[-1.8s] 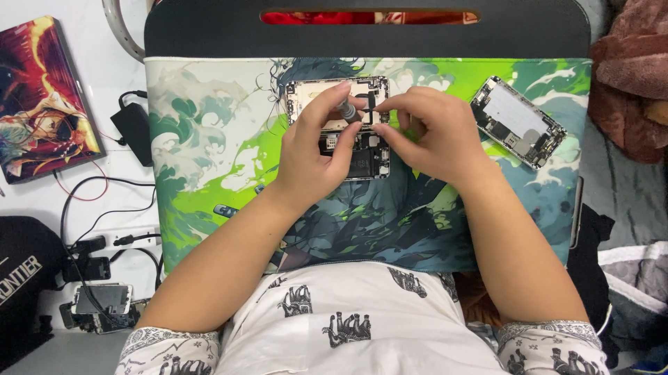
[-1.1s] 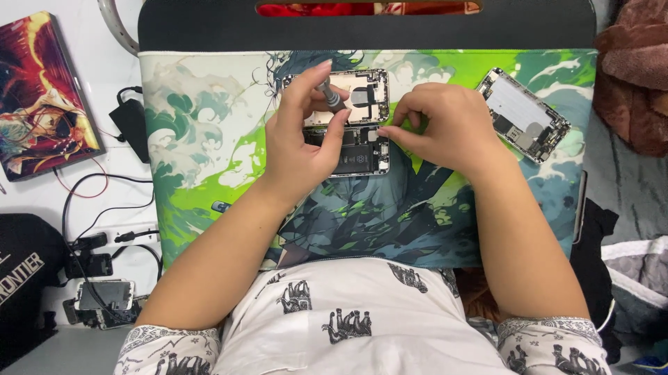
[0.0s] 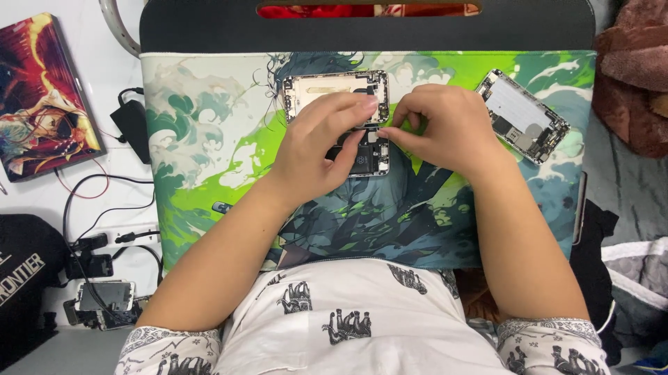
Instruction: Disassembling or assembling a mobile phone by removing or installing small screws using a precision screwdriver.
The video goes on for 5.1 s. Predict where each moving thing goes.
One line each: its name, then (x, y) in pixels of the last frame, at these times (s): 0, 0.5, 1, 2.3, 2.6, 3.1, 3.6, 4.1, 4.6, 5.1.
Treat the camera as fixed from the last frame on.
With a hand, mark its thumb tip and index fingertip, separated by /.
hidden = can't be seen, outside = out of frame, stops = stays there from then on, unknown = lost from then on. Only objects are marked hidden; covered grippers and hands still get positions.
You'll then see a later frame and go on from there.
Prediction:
gray precision screwdriver: (360, 119) (361, 117) (362, 115) (348, 103) (348, 103) (351, 108) (359, 113) (356, 112) stops
left hand: (365, 129)/(380, 102) (373, 138)/(371, 145) (359, 128)/(372, 103) (353, 114)/(338, 77) (356, 117)/(340, 77) (357, 120)/(343, 82) (365, 123)/(364, 92) (363, 121)/(358, 86) (360, 119)/(352, 84) (359, 120)/(349, 84)
right hand: (387, 128)/(400, 127) (387, 131)/(400, 130) (381, 134)/(398, 131) (374, 118)/(371, 113) (377, 118)/(372, 115) stops

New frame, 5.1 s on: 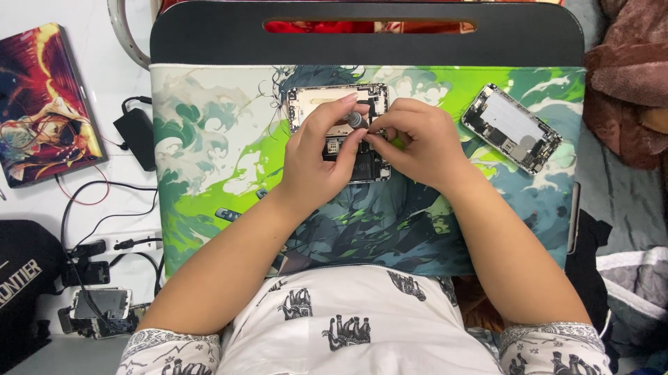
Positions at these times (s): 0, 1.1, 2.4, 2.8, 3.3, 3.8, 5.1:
gray precision screwdriver: (355, 120) (313, 103) hidden hidden hidden hidden hidden
left hand: (361, 130)/(353, 96) (324, 111)/(298, 73) (340, 128)/(342, 126) (343, 129)/(345, 130) (349, 136)/(348, 137) (338, 134)/(349, 142) unknown
right hand: (376, 132)/(370, 128) (380, 142)/(400, 139) (388, 135)/(399, 134) (388, 134)/(398, 135) (389, 135)/(398, 134) (382, 140)/(398, 137) (388, 137)/(396, 136)

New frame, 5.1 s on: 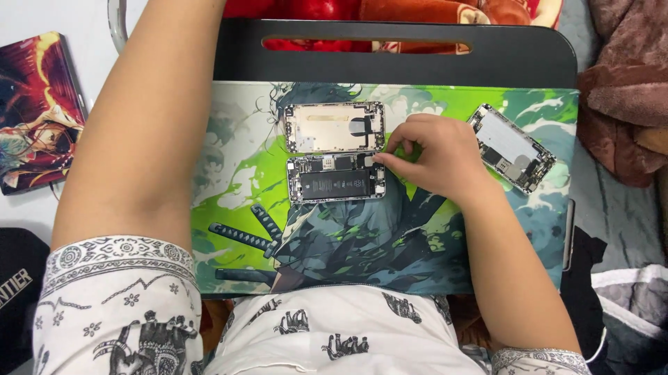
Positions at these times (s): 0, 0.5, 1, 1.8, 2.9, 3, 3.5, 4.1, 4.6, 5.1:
gray precision screwdriver: hidden hidden hidden (391, 174) (285, 139) (296, 145) (317, 143) (328, 156) (325, 158) (327, 142)
right hand: (384, 153)/(391, 152) (383, 152)/(391, 151) (376, 153)/(390, 150) (361, 172)/(367, 161) (360, 214)/(356, 145) (360, 207)/(358, 151) (359, 205)/(360, 153) (358, 205)/(360, 153) (352, 168)/(358, 166) (380, 159)/(379, 159)

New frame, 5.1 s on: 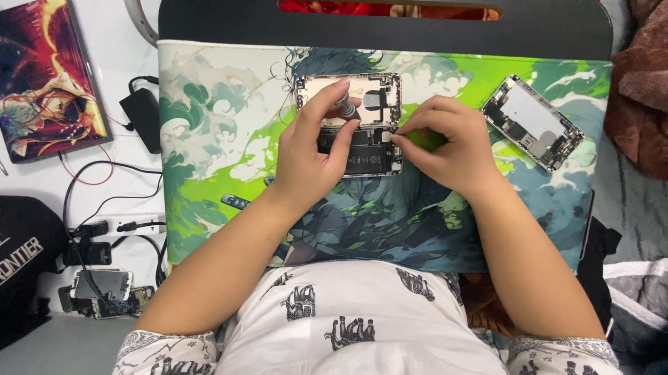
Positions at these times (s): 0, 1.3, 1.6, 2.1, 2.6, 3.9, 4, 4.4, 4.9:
gray precision screwdriver: (348, 108) (366, 119) (367, 120) (370, 122) (354, 105) (360, 110) stops
left hand: (351, 121)/(342, 81) (369, 127)/(378, 95) (366, 136)/(391, 111) (356, 137)/(375, 106) (359, 123)/(350, 84) (362, 126)/(364, 80) (362, 127)/(358, 80) stops
right hand: (399, 130)/(399, 130) (394, 136)/(395, 137) (395, 135)/(396, 136) (388, 138)/(394, 140) (393, 133)/(390, 133) (388, 137)/(394, 142) stops

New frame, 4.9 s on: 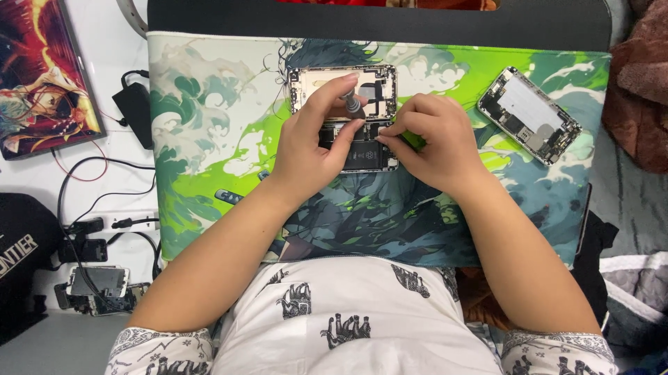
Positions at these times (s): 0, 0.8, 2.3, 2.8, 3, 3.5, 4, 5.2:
left hand: (356, 121)/(351, 77) (356, 122)/(350, 75) (357, 120)/(351, 75) (357, 121)/(351, 75) (357, 120)/(352, 75) (358, 121)/(353, 77) (362, 135)/(387, 108) (365, 125)/(369, 84)

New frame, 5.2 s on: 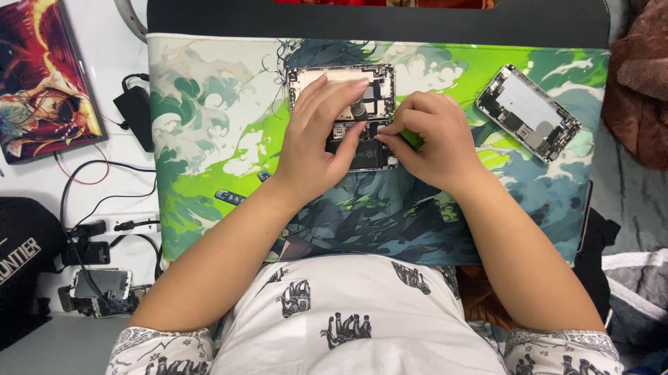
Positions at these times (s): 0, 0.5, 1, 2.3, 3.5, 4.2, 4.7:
left hand: (364, 123)/(366, 82) (358, 120)/(354, 78) (369, 127)/(378, 103) (363, 139)/(393, 107) (362, 120)/(361, 76) (370, 131)/(378, 108) (356, 133)/(373, 93)

